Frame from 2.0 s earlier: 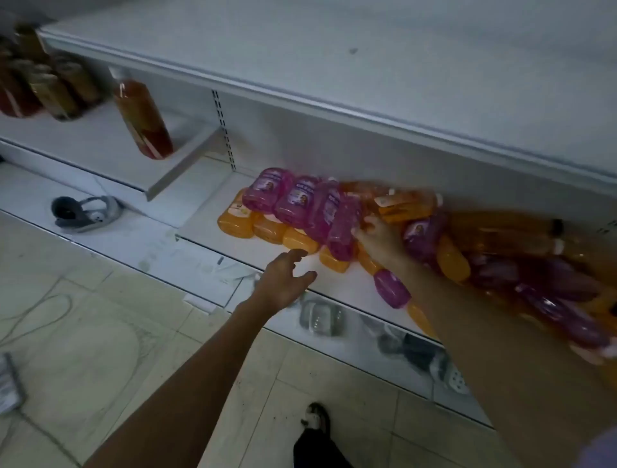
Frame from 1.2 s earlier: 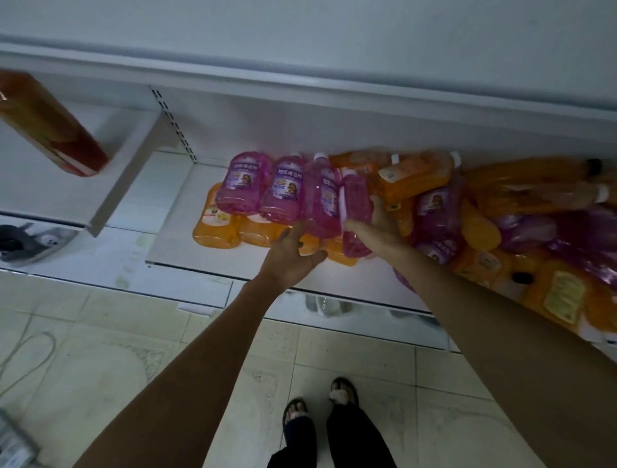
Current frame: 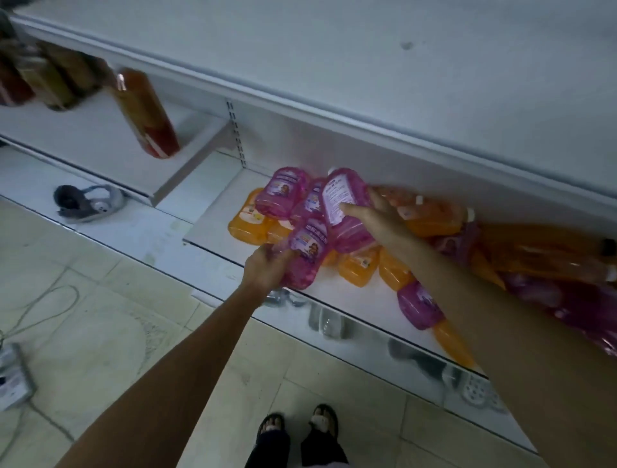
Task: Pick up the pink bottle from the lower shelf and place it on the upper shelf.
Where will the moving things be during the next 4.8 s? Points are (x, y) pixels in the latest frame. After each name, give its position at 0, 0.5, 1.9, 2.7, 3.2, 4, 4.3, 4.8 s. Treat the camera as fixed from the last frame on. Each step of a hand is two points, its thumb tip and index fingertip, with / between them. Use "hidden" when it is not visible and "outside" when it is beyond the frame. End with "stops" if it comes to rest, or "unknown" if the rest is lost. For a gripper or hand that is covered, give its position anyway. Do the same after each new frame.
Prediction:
pink bottle: (345, 209) (128, 158) outside outside stops
pink bottle: (306, 251) (32, 182) outside outside stops
left hand: (301, 244)/(283, 245) outside outside outside (344, 123)/(360, 82) (287, 264)/(289, 245) (280, 215)/(271, 188) (294, 197)/(279, 196)
right hand: (337, 207)/(346, 191) (98, 172)/(116, 163) outside outside (491, 14)/outside (366, 235)/(372, 217) (327, 204)/(345, 195) (297, 202)/(327, 201)

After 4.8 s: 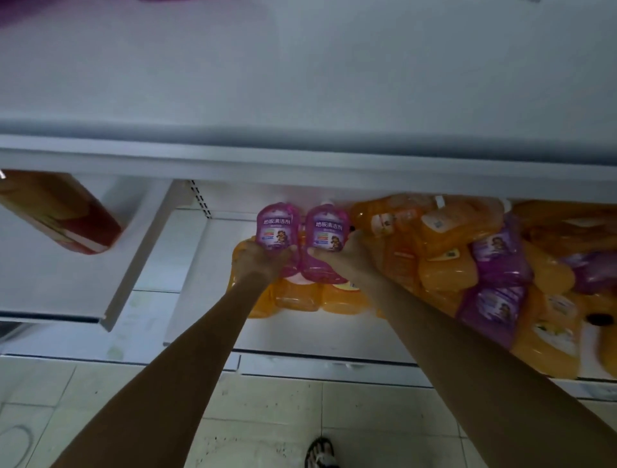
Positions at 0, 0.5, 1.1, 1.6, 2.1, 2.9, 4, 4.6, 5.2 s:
pink bottle: (278, 236) (271, 261) (213, 308) hidden outside outside outside stops
pink bottle: (326, 241) (342, 257) (431, 398) hidden outside outside outside stops
left hand: (298, 245)/(275, 247) (289, 269)/(266, 265) (247, 401)/(158, 326) unknown
right hand: (304, 250)/(335, 234) (317, 275)/(338, 253) outside/(385, 269) unknown

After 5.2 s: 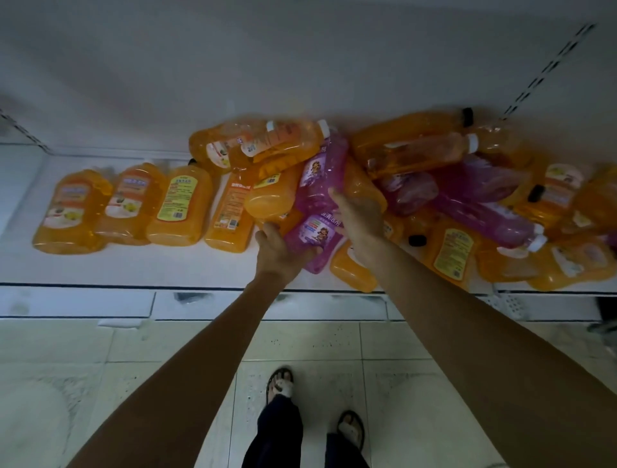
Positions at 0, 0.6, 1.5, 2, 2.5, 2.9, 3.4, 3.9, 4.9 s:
pink bottle: (314, 238) (300, 258) (189, 366) hidden hidden outside outside outside outside
pink bottle: (322, 176) (319, 188) (282, 258) hidden outside outside outside outside outside
left hand: (323, 248)/(277, 216) (306, 290)/(269, 248) (185, 390)/(195, 367) unknown
right hand: (326, 187)/(332, 211) (314, 192)/(325, 200) (329, 296)/(274, 285) unknown

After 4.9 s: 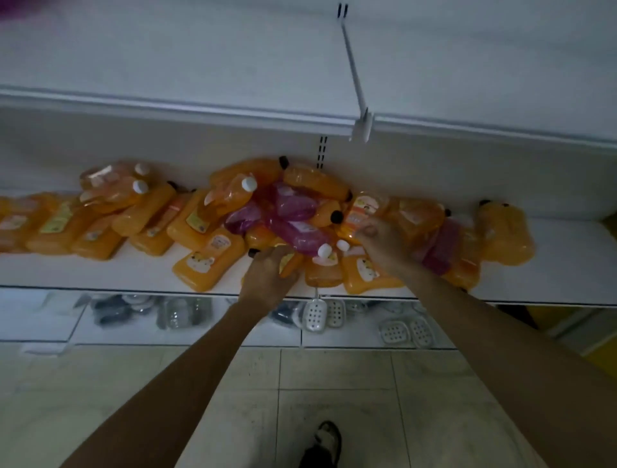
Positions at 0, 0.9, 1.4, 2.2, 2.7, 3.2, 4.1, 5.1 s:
pink bottle: (299, 235) (297, 232) (256, 215) outside outside outside outside outside
pink bottle: (292, 204) (279, 197) (298, 194) outside outside outside outside hidden
left hand: (296, 271)/(291, 251) (291, 248)/(294, 220) (259, 210)/(240, 204) outside unknown
right hand: (356, 232)/(356, 234) (282, 191)/(294, 205) (305, 186)/(308, 194) outside unknown

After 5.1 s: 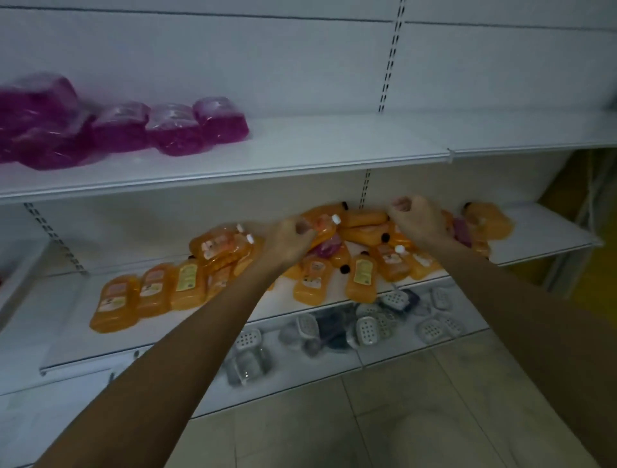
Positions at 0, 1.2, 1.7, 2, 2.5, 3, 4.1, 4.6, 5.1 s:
pink bottle: (328, 248) hidden hidden hidden (388, 229) (382, 235) (116, 77) (113, 99) (101, 92)
pink bottle: (462, 232) (462, 232) (462, 232) (463, 230) (463, 231) (453, 219) (181, 52) (179, 91) (151, 93)
right hand: (391, 208)/(390, 205) (433, 236)/(429, 236) unknown

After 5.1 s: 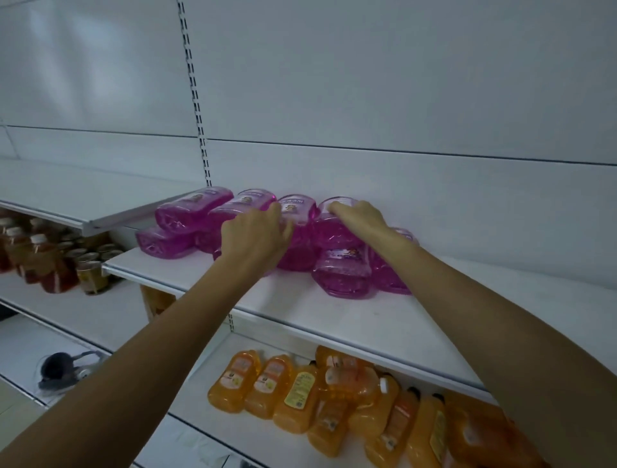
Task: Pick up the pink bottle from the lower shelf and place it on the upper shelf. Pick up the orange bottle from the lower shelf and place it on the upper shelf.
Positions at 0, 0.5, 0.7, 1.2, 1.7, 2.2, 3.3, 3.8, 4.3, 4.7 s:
orange bottle: (234, 381) (234, 381) (234, 381) (234, 381) (234, 381) (234, 381) (215, 405) outside outside outside
orange bottle: (270, 386) (270, 386) (270, 386) (270, 386) (270, 386) (270, 386) (250, 398) outside outside outside
left hand: (289, 212)/(276, 203) (265, 288)/(269, 270) (254, 320)/(263, 301) (235, 377)/(241, 354) outside (224, 448)/(221, 437) (223, 411)/(201, 405) outside outside outside
right hand: (324, 202)/(328, 217) (333, 223)/(338, 198) (325, 252)/(328, 223) (303, 307)/(304, 282) outside (289, 442)/(293, 447) (234, 397)/(270, 386) outside/(304, 461) outside outside

